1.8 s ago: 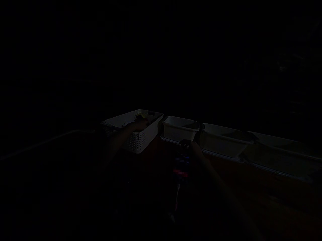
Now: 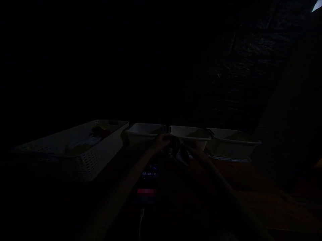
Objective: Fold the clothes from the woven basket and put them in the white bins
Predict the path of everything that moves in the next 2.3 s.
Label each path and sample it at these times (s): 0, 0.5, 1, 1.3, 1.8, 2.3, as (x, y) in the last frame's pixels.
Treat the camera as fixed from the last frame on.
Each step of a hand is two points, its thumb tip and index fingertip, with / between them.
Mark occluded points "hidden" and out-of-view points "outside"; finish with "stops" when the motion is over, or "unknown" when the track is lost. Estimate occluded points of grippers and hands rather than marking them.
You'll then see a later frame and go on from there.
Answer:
gray-blue cloth: (178, 150) (176, 156) (174, 157) (174, 157) (188, 157) (182, 167)
left hand: (171, 141)/(174, 137) (171, 147)/(173, 144) (170, 151)/(175, 145) (164, 145)/(168, 143) (167, 152)/(169, 149) (166, 158)/(171, 156)
right hand: (181, 144)/(179, 145) (182, 145)/(179, 148) (178, 151)/(176, 150) (184, 150)/(183, 148) (209, 136)/(204, 133) (194, 155)/(194, 153)

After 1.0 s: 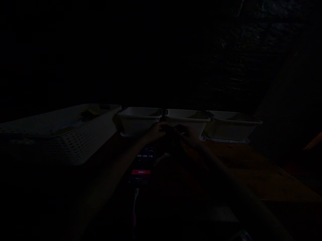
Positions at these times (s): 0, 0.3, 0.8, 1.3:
gray-blue cloth: (170, 139) (170, 139) (185, 138) (179, 149)
left hand: (166, 133)/(171, 127) (159, 128)/(164, 125) (162, 133)/(165, 130) (162, 141)/(167, 138)
right hand: (175, 132)/(173, 132) (181, 132)/(180, 130) (208, 115)/(203, 113) (191, 137)/(192, 135)

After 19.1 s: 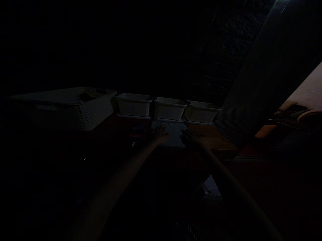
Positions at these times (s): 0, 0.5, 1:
left hand: (170, 133)/(167, 128) (167, 130)/(167, 126) (164, 136)/(165, 134)

